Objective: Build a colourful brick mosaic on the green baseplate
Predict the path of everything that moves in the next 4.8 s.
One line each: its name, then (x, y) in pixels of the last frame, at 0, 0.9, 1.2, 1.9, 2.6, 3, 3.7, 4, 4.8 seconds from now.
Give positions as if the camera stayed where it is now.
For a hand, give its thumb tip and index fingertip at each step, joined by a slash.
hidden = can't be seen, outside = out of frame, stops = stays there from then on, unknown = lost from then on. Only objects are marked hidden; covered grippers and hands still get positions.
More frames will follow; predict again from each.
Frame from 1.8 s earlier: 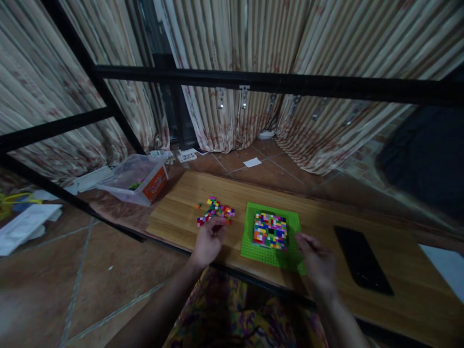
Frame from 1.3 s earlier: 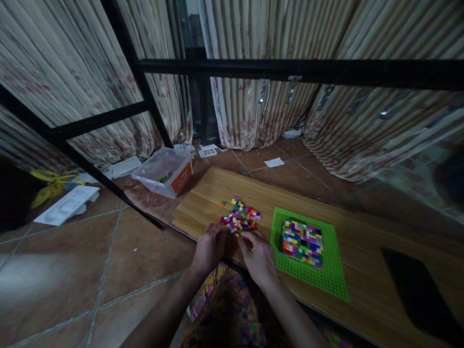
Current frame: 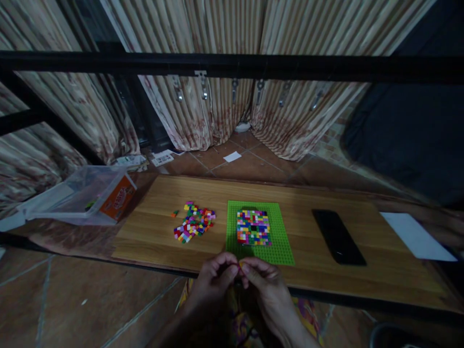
small yellow brick: (240, 264) (267, 229) (270, 228) hidden hidden hidden hidden hidden hidden
left hand: (242, 266)/(240, 272) (232, 233)/(231, 232) (231, 232)/(231, 232) (236, 230)/(241, 231) (235, 231)/(240, 230) (233, 228)/(236, 223) (239, 225)/(239, 223) (237, 226)/(238, 223) (172, 256)/(176, 238)
right hand: (242, 268)/(240, 267) (271, 232)/(267, 227) (274, 231)/(269, 227) (269, 229)/(270, 226) (269, 229)/(269, 228) (270, 228)/(270, 228) (267, 228)/(267, 230) (275, 226)/(271, 231) (189, 246)/(186, 237)

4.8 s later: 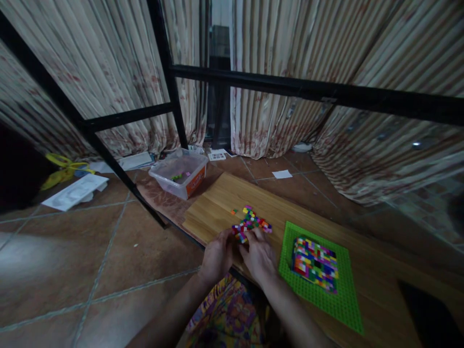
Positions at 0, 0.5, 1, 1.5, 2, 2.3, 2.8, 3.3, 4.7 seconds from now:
small white brick: hidden hidden (260, 244) (263, 258) hidden hidden hidden hidden hidden
left hand: (228, 246)/(236, 232) (237, 246)/(243, 233) (260, 247)/(258, 247) (264, 256)/(260, 259) (258, 254)/(252, 260) (253, 248)/(250, 254) (249, 239)/(250, 232) (244, 237)/(247, 232) (253, 235)/(255, 239)
right hand: (243, 245)/(242, 235) (251, 241)/(245, 235) (267, 247)/(259, 244) (268, 255)/(262, 254) (257, 254)/(252, 256) (257, 251)/(252, 254) (267, 245)/(263, 240) (252, 229)/(247, 230) (253, 238)/(251, 235)

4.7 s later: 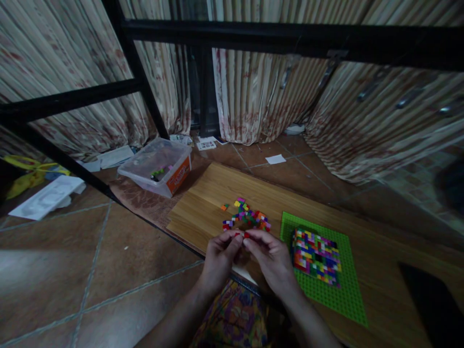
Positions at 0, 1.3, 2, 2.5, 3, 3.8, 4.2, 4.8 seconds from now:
small red brick: (246, 235) (241, 247) hidden hidden hidden hidden hidden hidden
left hand: (245, 237)/(248, 240) (248, 247)/(246, 252) (236, 225)/(246, 222) (228, 233)/(235, 226) (226, 239)/(231, 235) (236, 248)/(236, 248) (225, 234)/(237, 225) (227, 225)/(232, 225)
right hand: (246, 239)/(243, 235) (243, 243)/(241, 247) (254, 228)/(247, 226) (255, 236)/(248, 236) (245, 243)/(240, 239) (245, 245)/(243, 242) (245, 232)/(238, 232) (245, 228)/(239, 226)

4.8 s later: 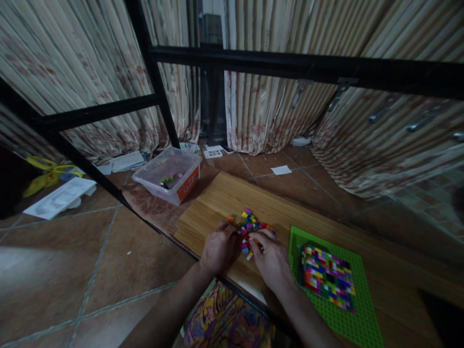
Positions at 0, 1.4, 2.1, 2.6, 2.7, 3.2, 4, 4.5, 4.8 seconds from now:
left hand: (235, 236)/(239, 236) (251, 232)/(249, 244) (254, 240)/(254, 252) (238, 236)/(246, 234) (232, 228)/(240, 222) (237, 224)/(240, 222) (240, 236)/(247, 239) (239, 236)/(247, 232) (240, 233)/(246, 228)
right hand: (253, 240)/(247, 238) (254, 233)/(253, 231) (257, 238)/(253, 241) (259, 239)/(250, 233) (260, 239)/(251, 232) (260, 231)/(254, 228) (259, 232)/(251, 231) (249, 216)/(247, 215) (250, 214)/(251, 215)

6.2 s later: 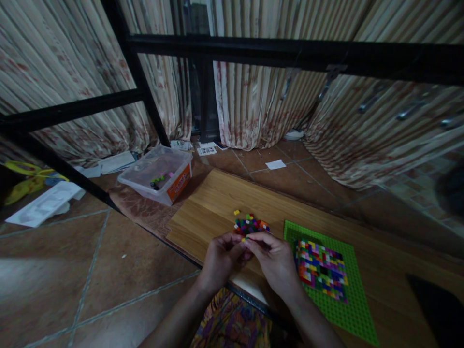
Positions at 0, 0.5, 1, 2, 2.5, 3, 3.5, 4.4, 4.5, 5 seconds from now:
small orange brick: hidden hidden hidden hidden hidden hidden hidden (262, 224) (261, 224) (254, 232)
left hand: (251, 242)/(248, 246) (242, 240)/(243, 244) (240, 233)/(244, 240) (259, 234)/(256, 237) (254, 235)/(251, 243) unknown
right hand: (245, 241)/(244, 240) (261, 243)/(258, 240) (267, 229)/(258, 226) (257, 236)/(255, 234) (258, 237)/(255, 234) (256, 237)/(249, 228) (256, 239)/(250, 239) (264, 225)/(261, 225) (262, 226)/(260, 225) (256, 235)/(252, 230)

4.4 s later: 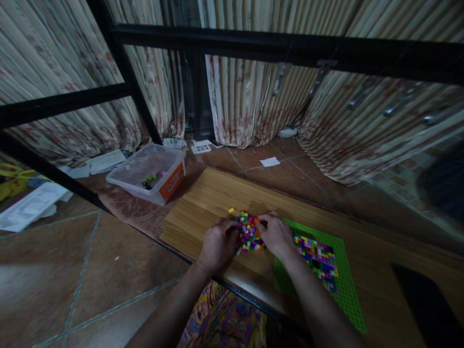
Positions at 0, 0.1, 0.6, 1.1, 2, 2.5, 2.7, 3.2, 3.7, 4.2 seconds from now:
small orange brick: (257, 221) (256, 222) (248, 230) (249, 241) hidden hidden hidden hidden hidden hidden
left hand: (236, 232)/(242, 228) (236, 231)/(241, 226) (249, 231)/(249, 232) (252, 240)/(248, 246) (234, 232)/(241, 228) (239, 225)/(239, 221) (246, 239)/(244, 241) (250, 268)/(248, 271) (236, 233)/(243, 231) (233, 235)/(239, 227)
right hand: (258, 222)/(256, 222) (257, 223)/(255, 222) (250, 233)/(247, 228) (250, 242)/(247, 241) (248, 215)/(241, 212) (243, 223)/(236, 220) (244, 243)/(240, 237) (251, 267)/(248, 263) (260, 233)/(255, 229) (246, 237)/(242, 236)

